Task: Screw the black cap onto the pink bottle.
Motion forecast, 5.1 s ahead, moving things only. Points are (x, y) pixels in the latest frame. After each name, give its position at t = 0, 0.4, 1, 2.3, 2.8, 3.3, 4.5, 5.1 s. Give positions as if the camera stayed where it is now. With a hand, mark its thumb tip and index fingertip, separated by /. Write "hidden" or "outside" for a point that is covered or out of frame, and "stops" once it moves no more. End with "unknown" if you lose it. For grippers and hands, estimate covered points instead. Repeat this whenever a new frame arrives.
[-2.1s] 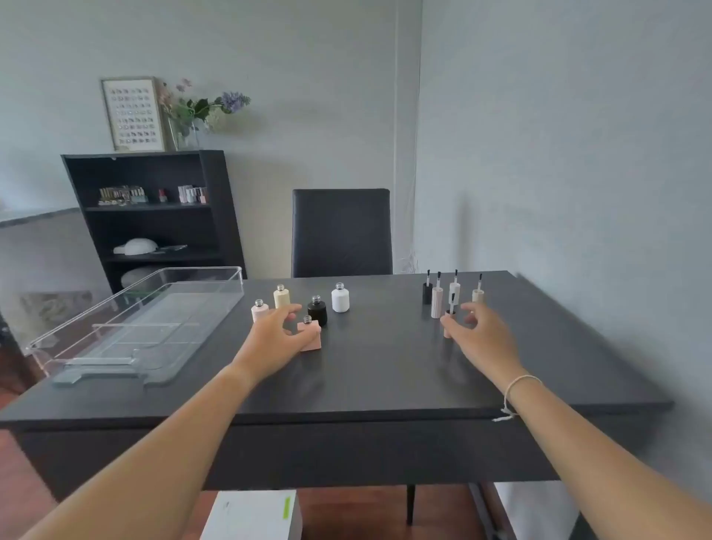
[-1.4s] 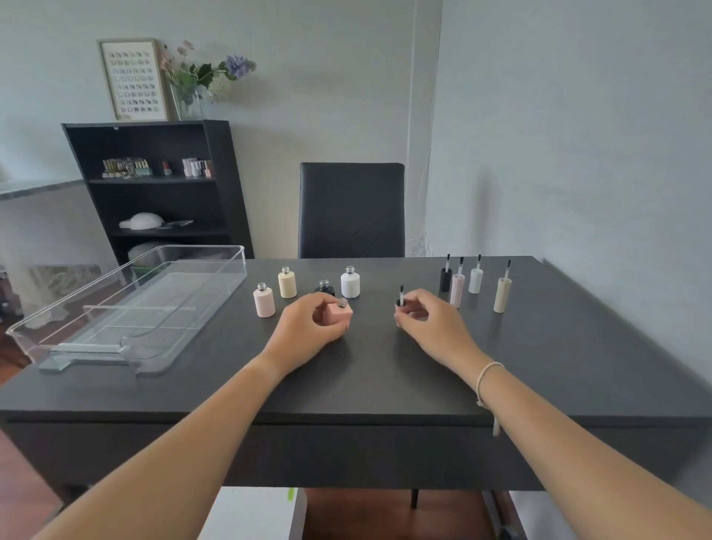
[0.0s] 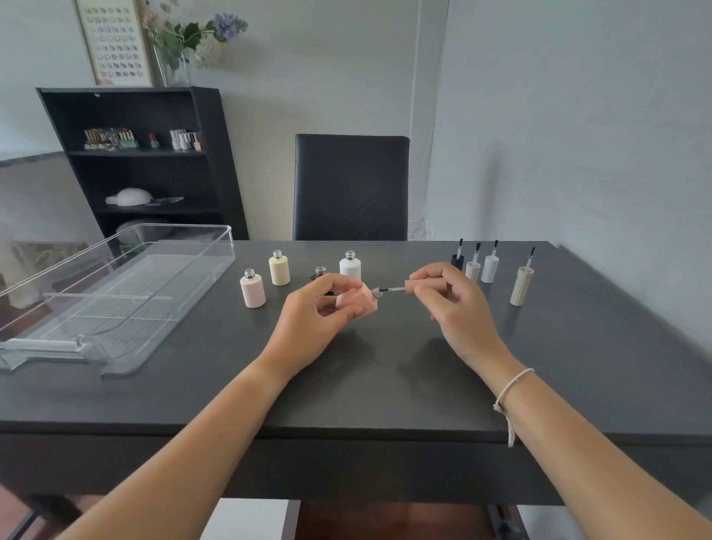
square peach-pink nail polish bottle: (358, 301) (359, 303) (362, 306) (363, 306) (362, 306) (364, 296) (389, 240) (380, 251)
peach-pink brush cap: (421, 287) (419, 291) (398, 299) (394, 301) (394, 300) (395, 289) (396, 216) (384, 230)
left hand: (361, 310)/(363, 286) (362, 312)/(368, 289) (365, 316)/(373, 293) (364, 315)/(372, 293) (365, 316)/(373, 293) (366, 305)/(374, 283) (309, 271)/(312, 252) (328, 287)/(325, 261)
right hand: (418, 284)/(412, 282) (411, 290)/(403, 291) (391, 300)/(386, 299) (393, 299)/(402, 310) (392, 291)/(402, 305) (393, 289)/(396, 287) (391, 209)/(393, 217) (378, 221)/(383, 230)

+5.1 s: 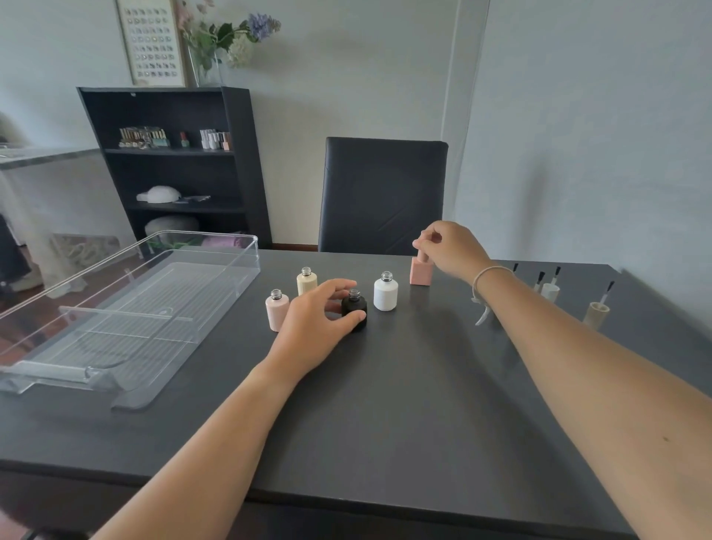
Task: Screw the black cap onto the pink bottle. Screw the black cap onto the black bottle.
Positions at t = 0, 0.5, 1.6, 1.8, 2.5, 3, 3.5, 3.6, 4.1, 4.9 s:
black nail polish bottle: (355, 311) (361, 311) (369, 315) (370, 314) (371, 316) (368, 317) (366, 318) (364, 318) stops
black brush cap: (510, 298) (510, 298) (510, 298) (510, 298) (505, 297) (496, 292) (436, 301) (432, 305) (421, 317) (430, 292)
left hand: (362, 313)/(359, 284) (364, 315)/(363, 290) (367, 315)/(365, 290) (366, 315)/(366, 289) (367, 315)/(365, 289) (366, 317)/(366, 290) (367, 315)/(367, 288) (367, 316)/(367, 288) (370, 314)/(369, 287) (372, 321)/(378, 293)
right hand: (417, 238)/(422, 248) (424, 234)/(431, 226) (498, 261)/(497, 253) (491, 279)/(492, 270) (501, 292)/(495, 287) (491, 285)/(485, 283) (438, 295)/(438, 288) (431, 302)/(434, 293) (413, 307)/(426, 305) (416, 295)/(412, 285)

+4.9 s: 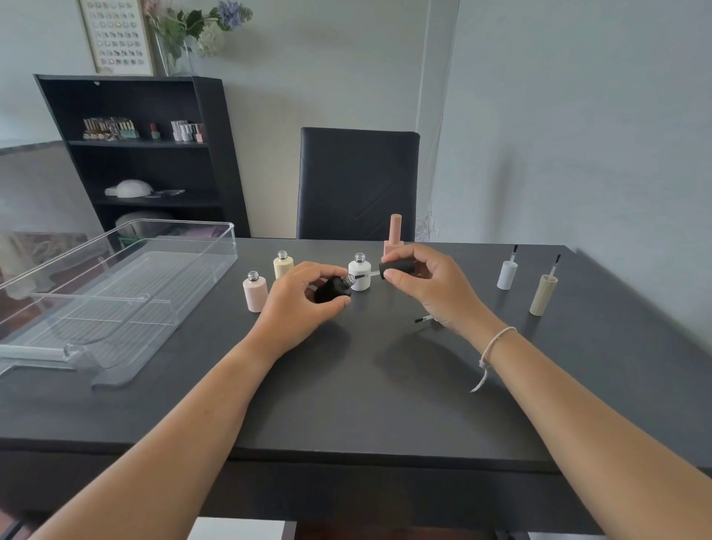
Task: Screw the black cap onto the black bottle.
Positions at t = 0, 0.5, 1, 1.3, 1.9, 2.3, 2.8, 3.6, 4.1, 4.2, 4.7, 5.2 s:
black brush cap: (397, 267) (389, 276) (375, 284) (375, 285) (376, 286) (375, 286) (375, 285) (376, 282) (372, 289) stops
left hand: (346, 298)/(351, 271) (351, 305)/(355, 274) (354, 308)/(356, 275) stops
right hand: (385, 272)/(382, 263) (378, 282)/(375, 271) (364, 284)/(363, 281) (366, 293)/(362, 276) (372, 290)/(374, 282) (375, 291)/(378, 283) (376, 294)/(373, 282) (382, 288)/(370, 277) (375, 280)/(376, 275) (380, 292)/(378, 279) (377, 284)/(382, 285) (378, 295)/(378, 279)

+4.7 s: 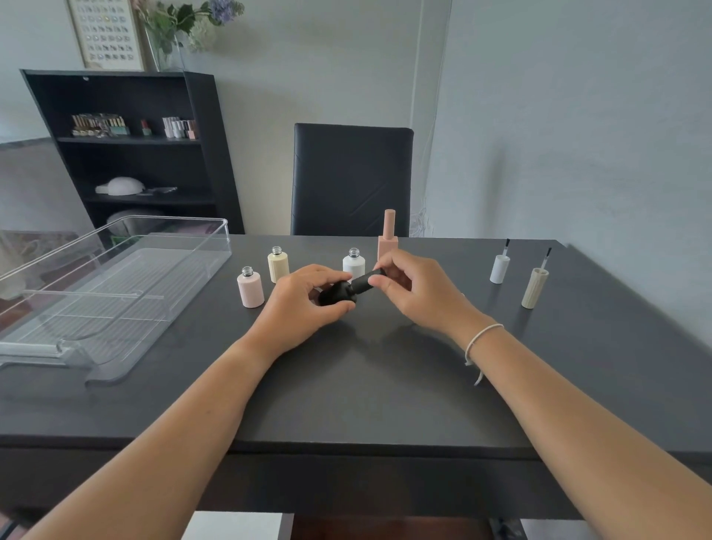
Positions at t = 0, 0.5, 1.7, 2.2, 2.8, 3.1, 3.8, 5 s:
black nail polish bottle: (334, 294) (335, 294) (333, 296) (333, 296) (334, 296) (335, 295) (335, 295) (412, 253)
black brush cap: (366, 282) (371, 282) (367, 284) (363, 286) (368, 284) (365, 284) (365, 284) (418, 230)
left hand: (352, 304)/(354, 272) (351, 304)/(355, 272) (352, 305)/(356, 273) (352, 307)/(356, 274) (352, 306)/(356, 274) (352, 306)/(356, 274) (354, 306)/(356, 274) (358, 315)/(359, 299)
right hand: (371, 278)/(376, 279) (372, 288)/(372, 272) (370, 282)/(374, 276) (369, 279)/(378, 284) (369, 288)/(373, 279) (367, 282)/(377, 279) (369, 283)/(371, 278) (420, 225)/(414, 214)

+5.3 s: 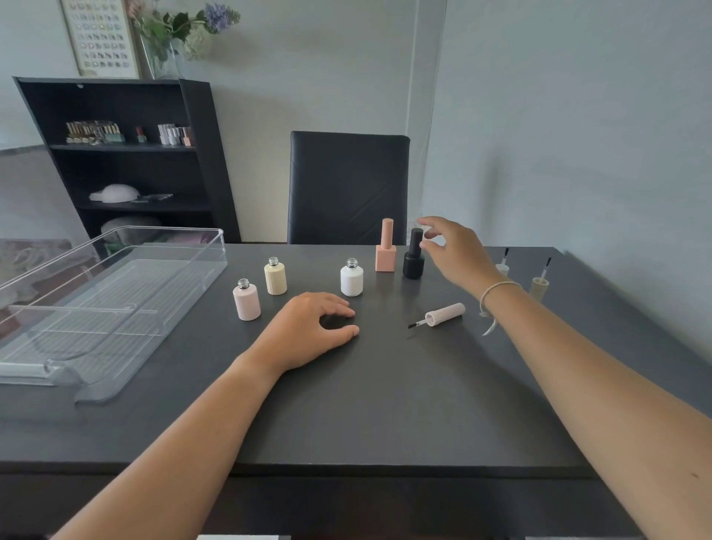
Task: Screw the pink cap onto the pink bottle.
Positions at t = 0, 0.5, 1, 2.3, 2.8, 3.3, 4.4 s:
round pale pink nail polish bottle: (247, 303) (247, 303) (247, 303) (271, 295) (354, 301) (355, 306) (360, 311)
pale pink brush cap: (444, 314) (443, 315) (416, 299) (377, 308) (412, 279) (433, 278) (422, 287)
left hand: (355, 327)/(357, 313) (349, 315)/(350, 297) (345, 315)/(349, 299) (277, 302)/(272, 283) (361, 311)/(363, 288) (365, 315)/(365, 291) (368, 322)/(371, 295)
right hand: (425, 238)/(419, 218) (442, 300)/(418, 282) (410, 302)/(402, 293) (372, 306)/(376, 293) (406, 272)/(391, 265) (419, 267)/(423, 281) (407, 280)/(412, 289)

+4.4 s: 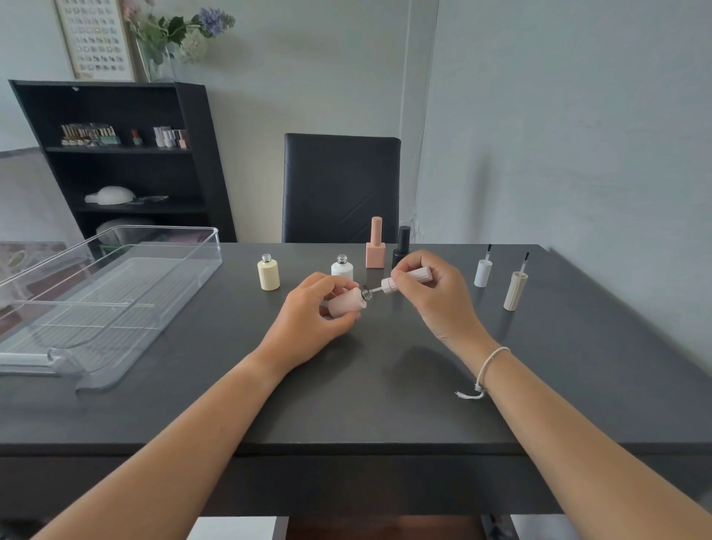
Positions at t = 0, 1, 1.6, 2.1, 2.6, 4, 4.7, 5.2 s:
round pale pink nail polish bottle: (347, 303) (348, 305) (350, 305) (349, 304) (348, 305) (349, 305) (349, 245) (351, 248)
pale pink brush cap: (406, 279) (385, 289) (388, 290) (387, 290) (385, 290) (386, 291) (377, 219) (354, 219)
left hand: (356, 314)/(359, 288) (359, 315)/(364, 289) (359, 315)/(366, 290) (360, 314)/(364, 289) (361, 314)/(366, 288) (361, 317)/(368, 291) (345, 312)/(336, 289) (354, 312)/(347, 298)
right hand: (392, 273)/(396, 281) (376, 288)/(376, 285) (381, 278)/(384, 285) (379, 280)/(388, 287) (383, 276)/(396, 291) (385, 288)/(389, 293) (377, 214)/(376, 219) (356, 212)/(351, 205)

